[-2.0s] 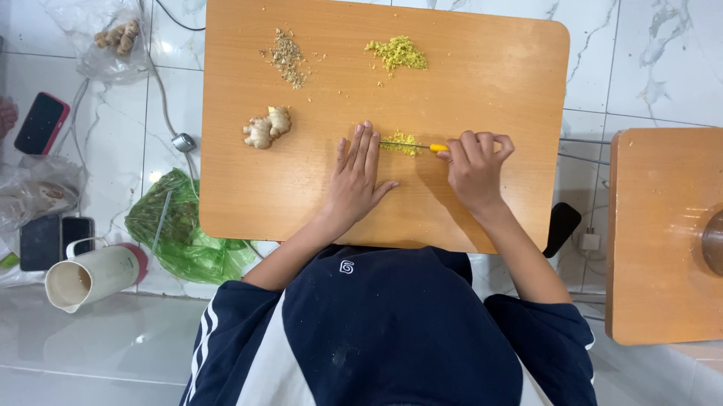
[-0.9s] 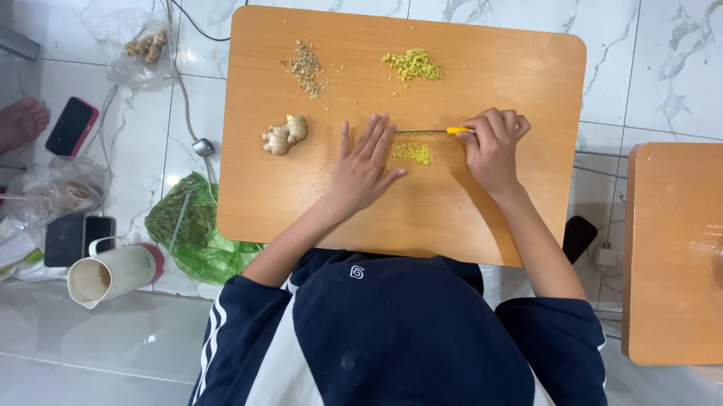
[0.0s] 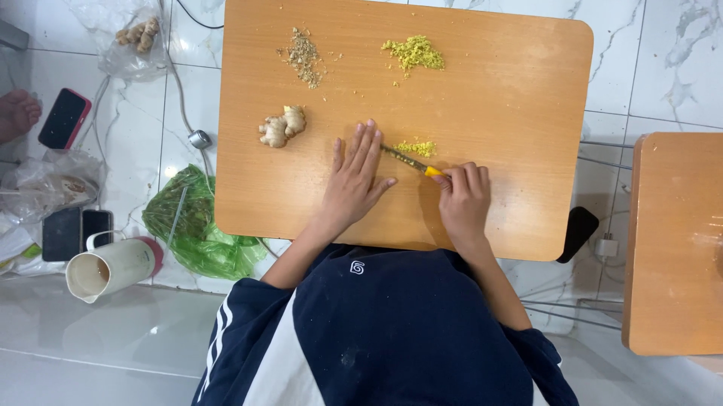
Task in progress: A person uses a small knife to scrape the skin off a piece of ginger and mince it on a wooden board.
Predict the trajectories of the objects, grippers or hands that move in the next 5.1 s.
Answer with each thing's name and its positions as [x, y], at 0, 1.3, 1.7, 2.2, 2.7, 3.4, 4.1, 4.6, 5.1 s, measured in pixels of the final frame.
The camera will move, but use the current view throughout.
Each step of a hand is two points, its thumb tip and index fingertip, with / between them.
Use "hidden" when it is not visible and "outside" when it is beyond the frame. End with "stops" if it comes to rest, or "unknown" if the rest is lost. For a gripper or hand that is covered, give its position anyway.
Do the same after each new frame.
small knife with yellow handle: [430, 171] [457, 170] [460, 163] [459, 153] [458, 148] [461, 143] [459, 146] [463, 144] [460, 137]
left hand: [399, 180]/[380, 132] [384, 186]/[369, 138] [415, 205]/[412, 165] [426, 200]/[407, 153] stops
right hand: [433, 175]/[445, 179] [460, 172]/[473, 173] [464, 163]/[476, 164] [464, 151]/[473, 153] [463, 144]/[471, 147] [477, 134]/[478, 140] [464, 143]/[474, 145] [464, 145]/[476, 140] [463, 136]/[473, 132]

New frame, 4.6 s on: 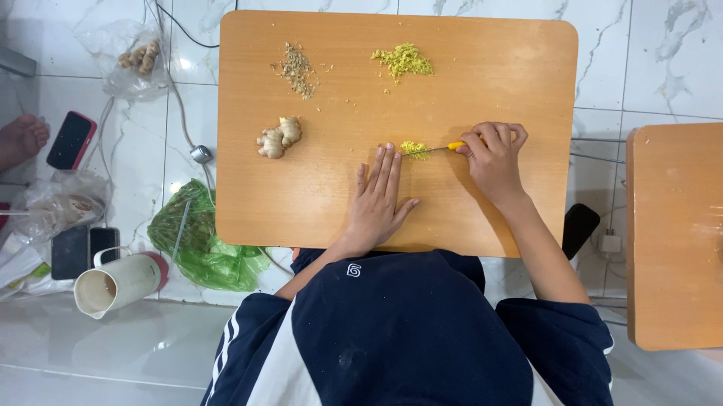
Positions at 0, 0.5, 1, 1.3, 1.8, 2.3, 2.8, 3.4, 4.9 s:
small knife with yellow handle: [453, 145] [450, 139] [450, 135] [450, 129] [445, 128] [450, 134] [450, 138] [449, 140] [452, 152]
right hand: [454, 147]/[466, 141] [453, 137]/[462, 133] [452, 133]/[463, 131] [452, 125]/[463, 124] [447, 126]/[453, 122] [452, 132]/[458, 129] [450, 136]/[457, 135] [451, 137]/[459, 138] [455, 151]/[459, 150]

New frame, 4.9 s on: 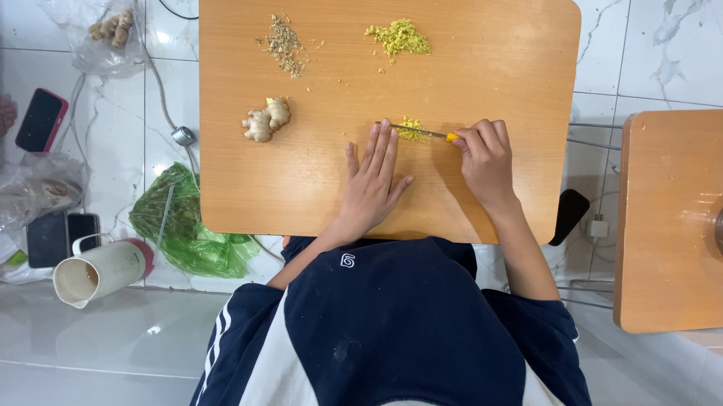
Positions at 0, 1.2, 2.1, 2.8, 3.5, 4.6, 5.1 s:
small knife with yellow handle: [450, 138] [444, 139] [449, 120] [448, 126] [447, 147] [446, 142] [447, 137]
right hand: [453, 137]/[457, 135] [447, 138]/[453, 140] [455, 117]/[457, 116] [449, 126]/[454, 123] [450, 148]/[454, 147] [447, 141]/[452, 142] [455, 135]/[455, 136]

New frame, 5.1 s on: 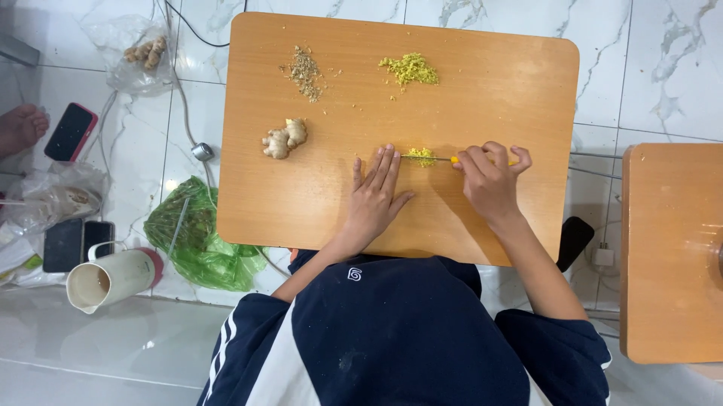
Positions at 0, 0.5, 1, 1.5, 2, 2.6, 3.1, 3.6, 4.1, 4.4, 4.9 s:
small knife with yellow handle: [454, 160] [455, 156] [455, 152] [452, 149] [454, 149] [457, 165] [447, 179] [458, 159] [456, 149] [455, 142] [448, 136]
left hand: [416, 193]/[399, 154] [416, 195]/[398, 152] [415, 194]/[401, 153] [409, 185]/[397, 151] [410, 185]/[400, 153] [412, 185]/[402, 153] [401, 182]/[395, 154] [410, 186]/[402, 154] stops
right hand: [461, 158]/[461, 159] [456, 155]/[462, 154] [455, 150]/[461, 149] [451, 147]/[457, 148] [450, 150]/[460, 148] [458, 165]/[467, 165] [444, 182]/[455, 182] [456, 160]/[467, 158] [452, 148]/[465, 147] [452, 140]/[464, 140] [442, 138]/[453, 132]

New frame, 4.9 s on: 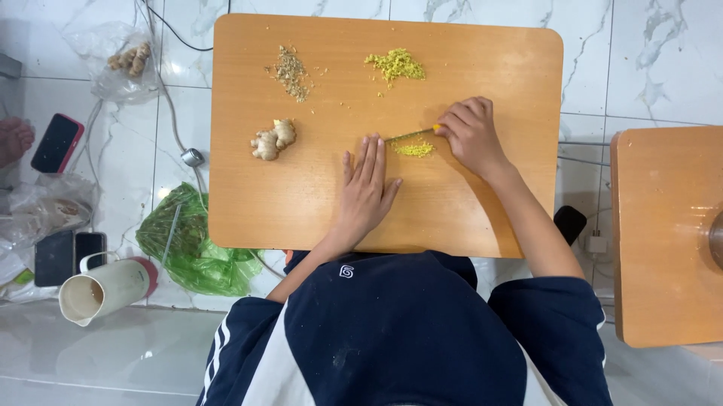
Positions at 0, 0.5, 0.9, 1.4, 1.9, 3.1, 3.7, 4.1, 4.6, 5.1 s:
small knife with yellow handle: [436, 129] [452, 160] [438, 164] [430, 165] [422, 165] [496, 190] [420, 154] [427, 182] [482, 195] [462, 181]
knobby ginger root: [273, 140] [273, 140] [268, 136] [357, 169] [393, 157] [388, 146] [394, 159] [387, 156] [386, 154] [392, 152]
left hand: [401, 180]/[382, 142] [324, 157]/[282, 120] [276, 148]/[244, 123] [368, 178]/[353, 156] [386, 145]/[388, 138] [384, 136]/[378, 130] [396, 151]/[388, 142] [389, 144]/[380, 138] [388, 144]/[379, 138] [402, 151]/[394, 139]
right hand: [429, 132]/[441, 125] [461, 166]/[461, 164] [443, 177]/[443, 165] [439, 178]/[431, 167] [427, 181]/[427, 162] [503, 207]/[500, 189] [434, 165]/[430, 161] [442, 193]/[437, 191] [492, 208]/[491, 198] [467, 196]/[471, 191]

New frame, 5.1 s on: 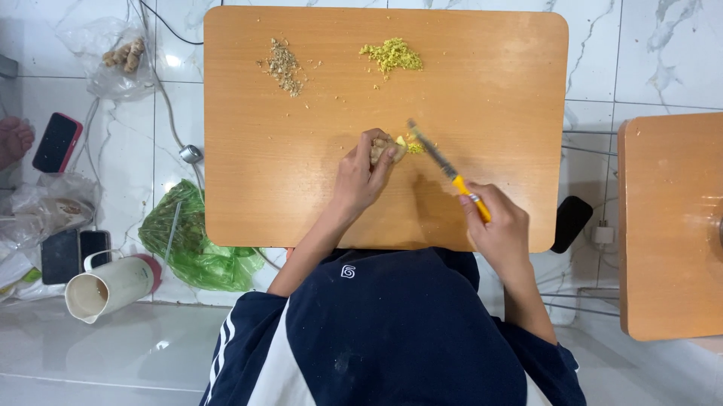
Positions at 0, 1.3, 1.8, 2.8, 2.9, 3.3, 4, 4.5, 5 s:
small knife with yellow handle: [456, 179] [473, 169] [430, 180] [439, 174] [444, 171] [495, 202] [458, 385] [465, 373] [479, 213]
knobby ginger root: [384, 150] [358, 121] [336, 118] [359, 125] [362, 125] [367, 140] [356, 124] [360, 130] [347, 129]
left hand: [394, 150]/[387, 137] [360, 132]/[353, 107] [346, 132]/[328, 112] [351, 135]/[348, 120] [362, 136]/[351, 116] [356, 138]/[356, 121] [353, 138]/[348, 111] [366, 142]/[359, 116] [337, 130]/[338, 114]
right hand: [462, 195]/[465, 190] [478, 184]/[483, 172] [431, 193]/[433, 181] [441, 187]/[445, 174] [446, 185]/[450, 172] [495, 206]/[479, 220] [551, 343]/[531, 353] [570, 347]/[547, 353] [451, 218]/[454, 201]

